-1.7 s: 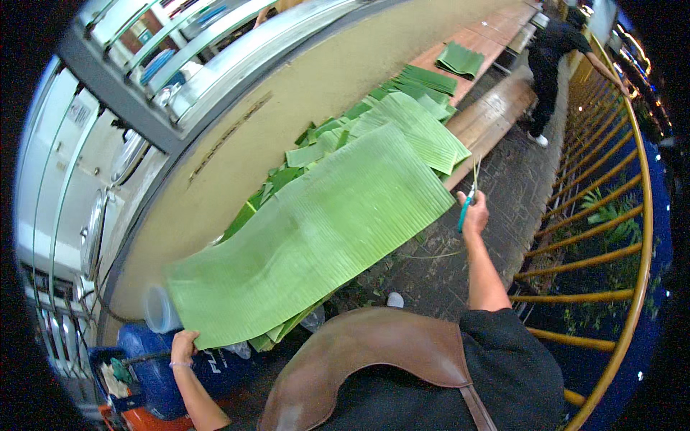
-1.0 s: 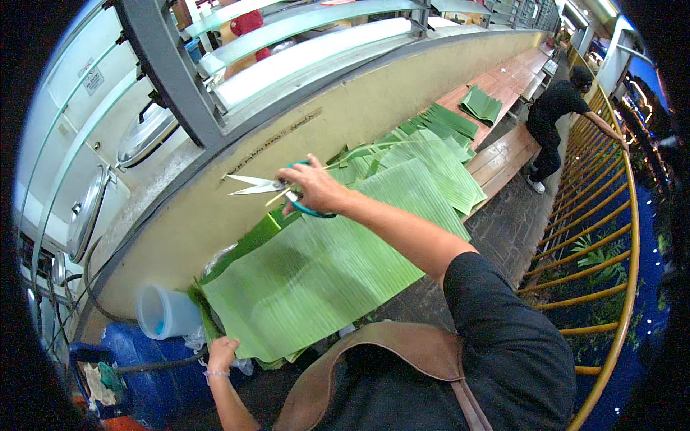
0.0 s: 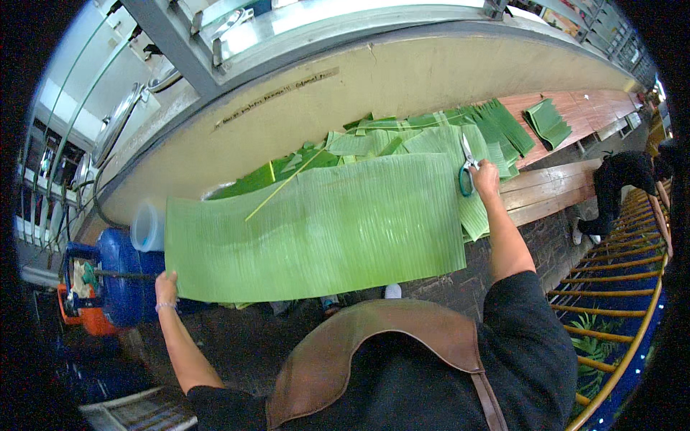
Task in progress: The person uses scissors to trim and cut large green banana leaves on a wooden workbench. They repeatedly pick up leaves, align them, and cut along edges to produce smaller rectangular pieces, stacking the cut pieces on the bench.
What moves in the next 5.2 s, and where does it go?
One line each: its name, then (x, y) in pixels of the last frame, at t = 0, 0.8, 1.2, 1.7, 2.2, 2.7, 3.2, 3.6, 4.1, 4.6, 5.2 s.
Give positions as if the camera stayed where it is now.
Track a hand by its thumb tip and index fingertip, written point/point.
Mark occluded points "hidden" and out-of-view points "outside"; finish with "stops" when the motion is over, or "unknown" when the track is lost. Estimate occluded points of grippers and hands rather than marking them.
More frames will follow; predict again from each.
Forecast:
large banana leaf: (323, 232) (292, 254) (218, 259) (353, 224) (324, 226) (318, 228) (325, 229) (302, 240) (286, 237) (296, 209) (308, 239)
left hand: (174, 272)/(173, 272) (136, 252)/(142, 231) (105, 293)/(99, 268) (262, 267)/(260, 253) (267, 254)/(253, 237) (266, 249)/(268, 243) (259, 246)/(256, 241) (268, 238)/(271, 232) (273, 243)/(274, 237) (259, 231)/(266, 211) (292, 246)/(285, 238)
right hand: (468, 170)/(478, 168) (590, 88)/(573, 91) (562, 78)/(548, 81) (456, 89)/(445, 78) (275, 250)/(279, 248) (276, 255)/(280, 250) (396, 221)/(403, 213) (329, 236)/(336, 214) (280, 284)/(279, 254) (349, 222)/(333, 220) (325, 254)/(335, 234)

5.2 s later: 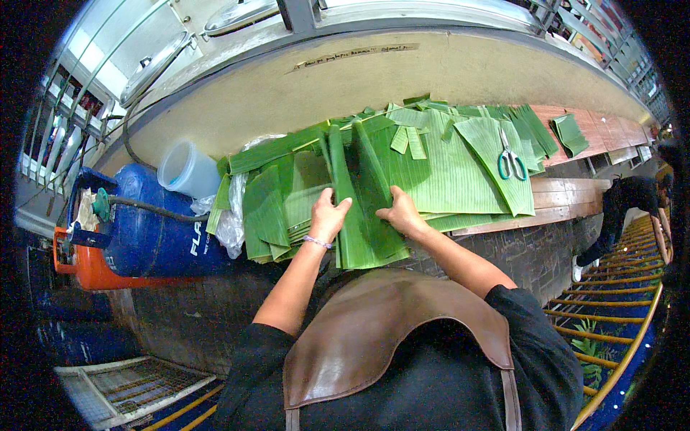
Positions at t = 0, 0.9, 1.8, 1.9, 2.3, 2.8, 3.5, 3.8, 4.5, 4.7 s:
teal-handled scissors: (508, 156) (508, 156) (514, 150) (508, 151) (508, 153) (504, 129) (485, 143) (485, 148) (491, 155) (491, 158)
large banana leaf: (362, 196) (357, 193) (397, 166) (406, 169) (405, 171) (393, 165) (399, 170) (397, 174) (405, 183) (405, 186)
left hand: (346, 200)/(337, 193) (350, 183)/(343, 156) (396, 171)/(390, 145) (405, 176)/(395, 151) (403, 178)/(391, 154) (382, 177)/(379, 150) (382, 193)/(390, 162) (385, 196)/(388, 164) (393, 210)/(394, 171) (391, 210)/(391, 172)
right hand: (378, 212)/(389, 194) (362, 211)/(363, 199) (490, 167)/(500, 159) (497, 171)/(505, 158) (504, 163)/(510, 155) (496, 151)/(478, 143) (479, 175)/(460, 155) (484, 183)/(463, 162) (488, 185)/(468, 176) (486, 187)/(469, 180)

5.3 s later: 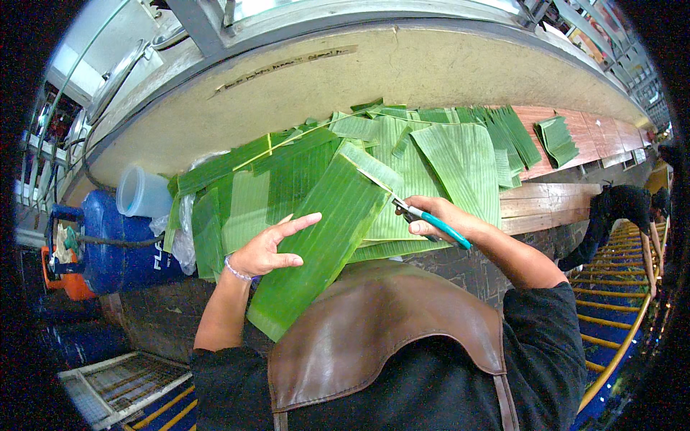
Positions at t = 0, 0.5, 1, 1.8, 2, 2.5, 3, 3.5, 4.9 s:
teal-handled scissors: (410, 211) (407, 213) (407, 209) (403, 198) (392, 194) (351, 151) (304, 136) (328, 164) (335, 230)
large banana leaf: (322, 237) (314, 241) (322, 249) (323, 238) (317, 180) (313, 182) (272, 167) (249, 169) (245, 150)
left hand: (305, 269)/(317, 217) (299, 268)/(313, 217) (309, 277)/(326, 226) (310, 255)/(322, 200) (294, 212)/(278, 159) (291, 179)/(301, 176) (271, 183)/(258, 153) (241, 179)/(220, 152) (257, 166)/(220, 138)
right hand: (409, 234)/(401, 214) (407, 238)/(400, 219) (395, 232)/(387, 206) (391, 214)/(392, 207) (395, 180)/(378, 199) (332, 175)/(308, 155) (292, 176)/(271, 144) (327, 182)/(316, 170) (345, 264)/(325, 228)

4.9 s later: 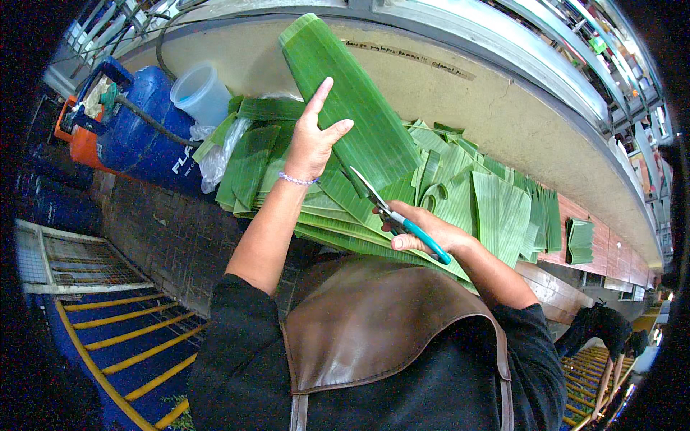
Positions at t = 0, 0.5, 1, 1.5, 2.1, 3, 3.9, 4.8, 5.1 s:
teal-handled scissors: (394, 218) (390, 216) (388, 216) (388, 216) (393, 205) (389, 211) (419, 220) (405, 222) (402, 216)
large banana leaf: (347, 106) (353, 104) (351, 101) (347, 101) (340, 94) (342, 97) (359, 114) (352, 110) (351, 108)
left hand: (351, 125)/(330, 82) (359, 127)/(336, 80) (356, 124)/(335, 79) (353, 119)/(331, 77) (351, 112)/(317, 73) (351, 120)/(317, 77) (360, 139)/(340, 89) (357, 145)/(337, 90) (351, 138)/(331, 87)
right hand: (395, 251)/(378, 213) (386, 244)/(382, 215) (376, 237)/(382, 218) (379, 240)/(387, 214) (381, 228)/(379, 198) (371, 227)/(381, 213) (413, 252)/(405, 208) (392, 244)/(401, 223) (391, 239)/(401, 213)

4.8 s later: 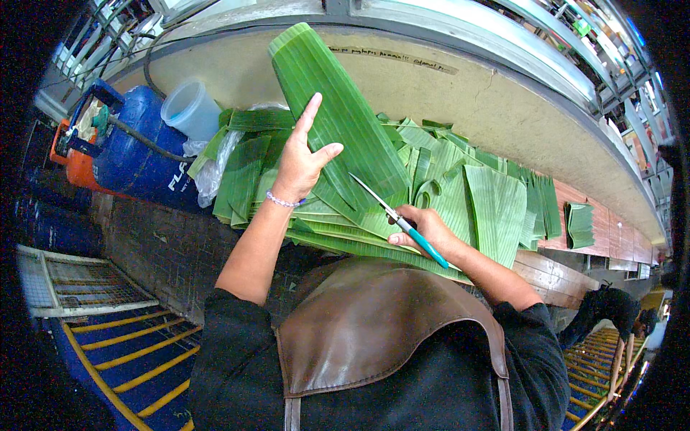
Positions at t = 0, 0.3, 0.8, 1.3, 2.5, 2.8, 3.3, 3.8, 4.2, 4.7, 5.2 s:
teal-handled scissors: (399, 221) (396, 215) (413, 221) (400, 194) (406, 171) (410, 188) (398, 201) stops
large banana leaf: (336, 114) (336, 112) (324, 106) (346, 119) (334, 116) (308, 109) (318, 106) (316, 103) (318, 103) stops
left hand: (344, 148)/(320, 96) (338, 142)/(314, 94) (329, 128)/(298, 88) (356, 146)/(321, 102) (339, 138)/(318, 101) (312, 125)/(285, 91) (328, 133)/(302, 96) (328, 133)/(303, 95) unknown
right hand: (387, 243)/(395, 222) (386, 239)/(395, 212) (393, 231)/(401, 205) (395, 190)/(392, 168) (383, 182)/(387, 159) (392, 203)/(399, 177) (382, 226)/(382, 187) (379, 224)/(381, 190) stops

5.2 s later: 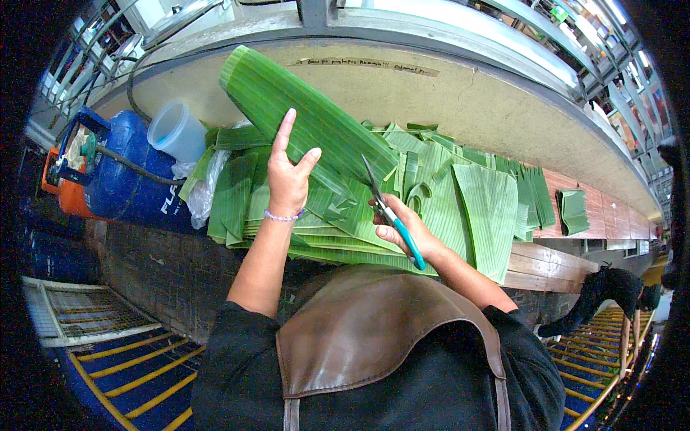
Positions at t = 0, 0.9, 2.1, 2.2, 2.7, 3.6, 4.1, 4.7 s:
teal-handled scissors: (386, 211) (388, 229) (403, 223) (400, 219) (396, 222) (395, 205) stops
large banana leaf: (306, 119) (307, 126) (314, 138) (315, 134) (318, 130) (308, 122) stops
left hand: (320, 151)/(294, 112) (310, 151)/(282, 112) (322, 171)/(304, 124) (322, 168)/(304, 121) (323, 167)/(307, 119) (320, 154)/(293, 113) stops
right hand: (373, 233)/(373, 202) (382, 256)/(381, 230) (398, 253)/(392, 214) (394, 247)/(393, 216) (387, 245)/(391, 223) (384, 227)/(381, 191) (383, 225)/(381, 190) (378, 219)/(381, 202)

